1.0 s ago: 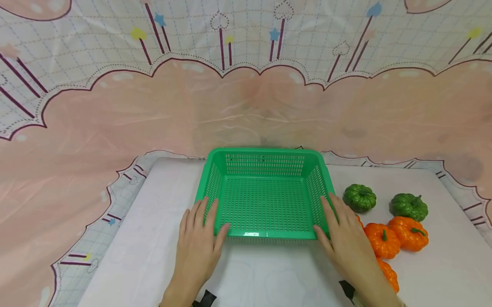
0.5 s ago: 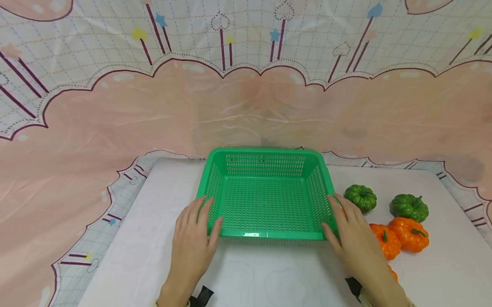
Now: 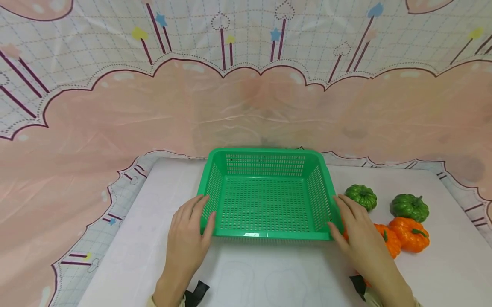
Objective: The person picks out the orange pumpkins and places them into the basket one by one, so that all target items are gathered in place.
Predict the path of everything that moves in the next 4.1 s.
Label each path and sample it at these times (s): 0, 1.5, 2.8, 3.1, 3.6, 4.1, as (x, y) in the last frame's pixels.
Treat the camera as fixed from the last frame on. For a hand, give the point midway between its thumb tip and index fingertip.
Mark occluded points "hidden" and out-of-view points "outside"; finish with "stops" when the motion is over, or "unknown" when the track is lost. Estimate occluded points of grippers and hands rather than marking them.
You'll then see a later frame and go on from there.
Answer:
left hand: (206, 205) (197, 198) stops
right hand: (325, 211) (334, 211) (341, 215) stops

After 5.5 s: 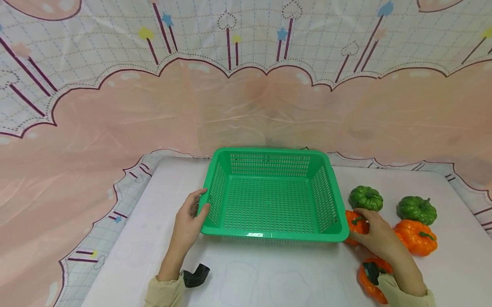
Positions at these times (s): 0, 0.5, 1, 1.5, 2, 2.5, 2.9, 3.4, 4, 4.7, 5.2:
small orange pumpkin: (356, 227) (355, 227) (356, 225) (359, 219) (360, 214) (365, 207) (364, 201) (361, 195) (352, 189) (337, 182) (327, 183)
right hand: (344, 220) (344, 221) (344, 221) (347, 216) (350, 211) (356, 204) (356, 197) (354, 191) (344, 185) (329, 179) (319, 180)

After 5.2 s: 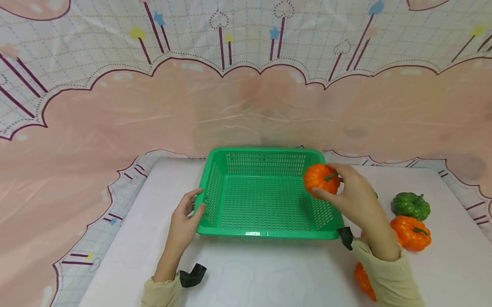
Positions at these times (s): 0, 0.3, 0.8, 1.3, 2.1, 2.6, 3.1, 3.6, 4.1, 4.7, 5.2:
small orange pumpkin: (321, 181) (315, 180) (306, 178) (297, 177) (281, 176) (273, 175) (264, 175) (259, 175) (253, 174) (249, 176) (250, 179)
right hand: (314, 178) (309, 179) (299, 176) (289, 174) (272, 173) (264, 172) (257, 172) (250, 172) (245, 170) (241, 172) (242, 174)

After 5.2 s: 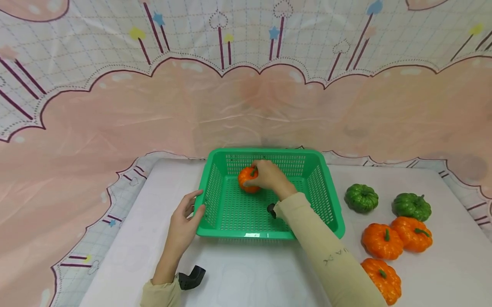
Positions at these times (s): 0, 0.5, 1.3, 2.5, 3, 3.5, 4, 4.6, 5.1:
right hand: (242, 175) (242, 176) (242, 176) (247, 171) (252, 169) (254, 170) (259, 170) (270, 172) (277, 174)

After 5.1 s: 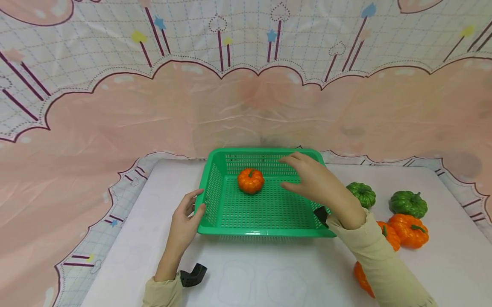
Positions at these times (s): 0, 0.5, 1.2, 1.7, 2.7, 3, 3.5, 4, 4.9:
right hand: (276, 173) (285, 177) (297, 182) (310, 186) (330, 194) (336, 197) (342, 202) (348, 207) (355, 218)

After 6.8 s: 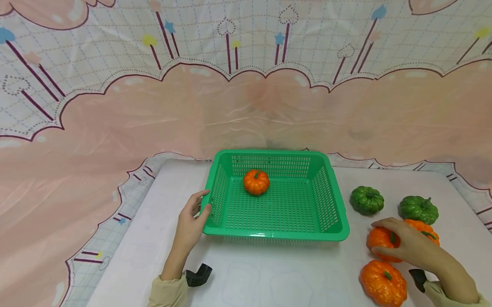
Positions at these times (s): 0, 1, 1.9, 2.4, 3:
orange pumpkin: (385, 243) (386, 243) (387, 233) (382, 225) (376, 216)
right hand: (365, 239) (365, 241) (364, 228) (360, 221) (356, 213)

